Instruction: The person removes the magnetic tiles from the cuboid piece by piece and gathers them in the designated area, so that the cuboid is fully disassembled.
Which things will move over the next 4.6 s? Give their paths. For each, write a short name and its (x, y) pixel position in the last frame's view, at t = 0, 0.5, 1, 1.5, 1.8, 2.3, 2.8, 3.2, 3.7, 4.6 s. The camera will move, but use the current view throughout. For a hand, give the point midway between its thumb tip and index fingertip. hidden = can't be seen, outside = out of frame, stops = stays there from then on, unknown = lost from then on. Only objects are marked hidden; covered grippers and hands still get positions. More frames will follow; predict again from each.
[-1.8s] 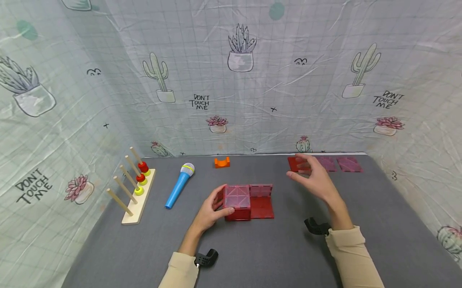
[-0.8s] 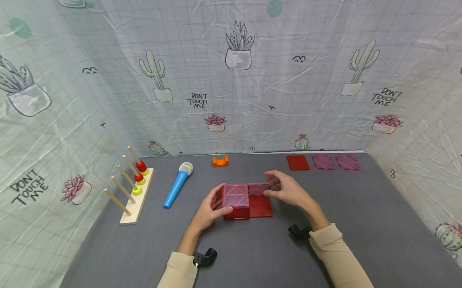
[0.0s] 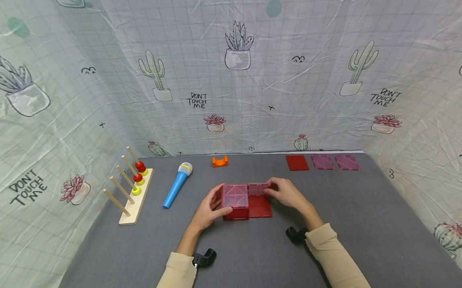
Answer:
purple square magnetic tile: (258, 189) (258, 189) (258, 188) (260, 184) (262, 183) (273, 175) (284, 173) (292, 174) (298, 177) (304, 183)
right hand: (264, 191) (265, 194) (264, 193) (266, 190) (267, 189) (278, 179) (290, 171) (299, 172) (305, 173) (311, 180)

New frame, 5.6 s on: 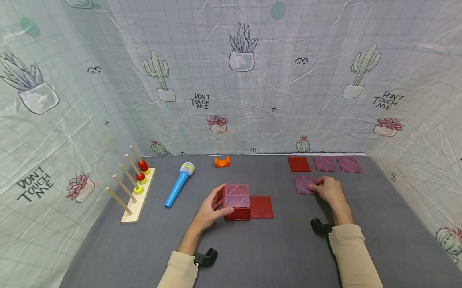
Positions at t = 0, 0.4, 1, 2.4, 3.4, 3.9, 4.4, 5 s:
right hand: (313, 186) (313, 184) (301, 177) (272, 189) (265, 205) (265, 207) (266, 207) (265, 203)

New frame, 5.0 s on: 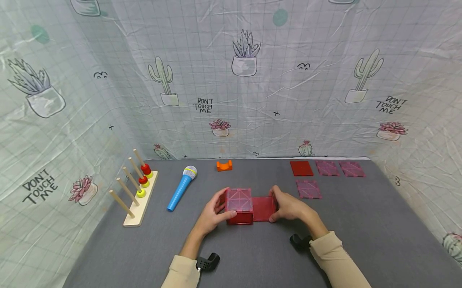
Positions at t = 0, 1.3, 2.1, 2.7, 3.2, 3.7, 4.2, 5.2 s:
red square magnetic tile: (264, 209) (269, 193) (286, 181) (300, 177) (309, 182) (321, 182) (330, 184) (341, 189)
right hand: (268, 208) (277, 194) (292, 181) (307, 172) (315, 170) (328, 171) (341, 177) (351, 186)

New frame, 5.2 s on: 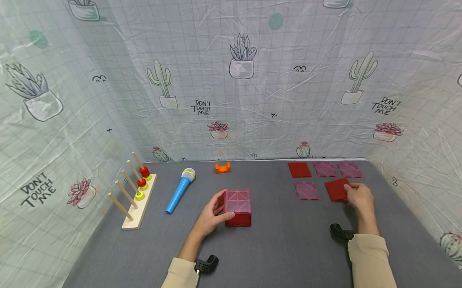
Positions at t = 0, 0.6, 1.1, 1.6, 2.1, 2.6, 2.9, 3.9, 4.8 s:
right hand: (349, 186) (343, 191) (341, 193) (342, 185) (340, 179) (339, 176) (338, 175) (334, 173) (309, 168)

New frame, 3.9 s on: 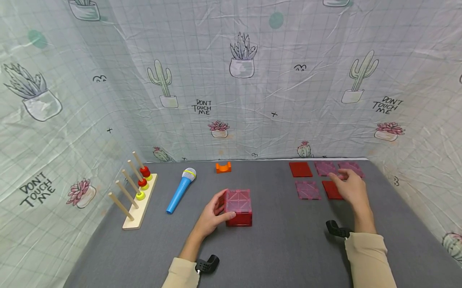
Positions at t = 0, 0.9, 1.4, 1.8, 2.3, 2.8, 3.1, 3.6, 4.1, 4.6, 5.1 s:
right hand: (335, 172) (310, 167) (278, 178) (256, 191) (245, 198) stops

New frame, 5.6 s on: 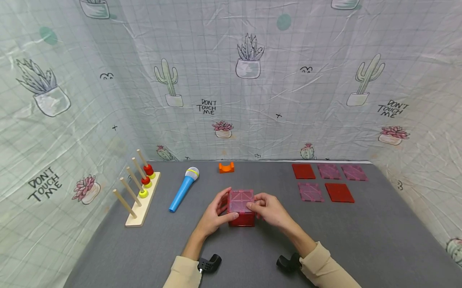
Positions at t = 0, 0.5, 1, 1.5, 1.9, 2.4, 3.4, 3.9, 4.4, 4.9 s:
purple square magnetic tile: (242, 201) (242, 201) (241, 201) (242, 201) (243, 201) (244, 201) (243, 199) (243, 199) (243, 199) (249, 190)
right hand: (248, 204) (248, 205) (249, 199) (249, 198) (249, 199) (250, 199) (250, 202) (249, 203) (250, 203) (255, 195)

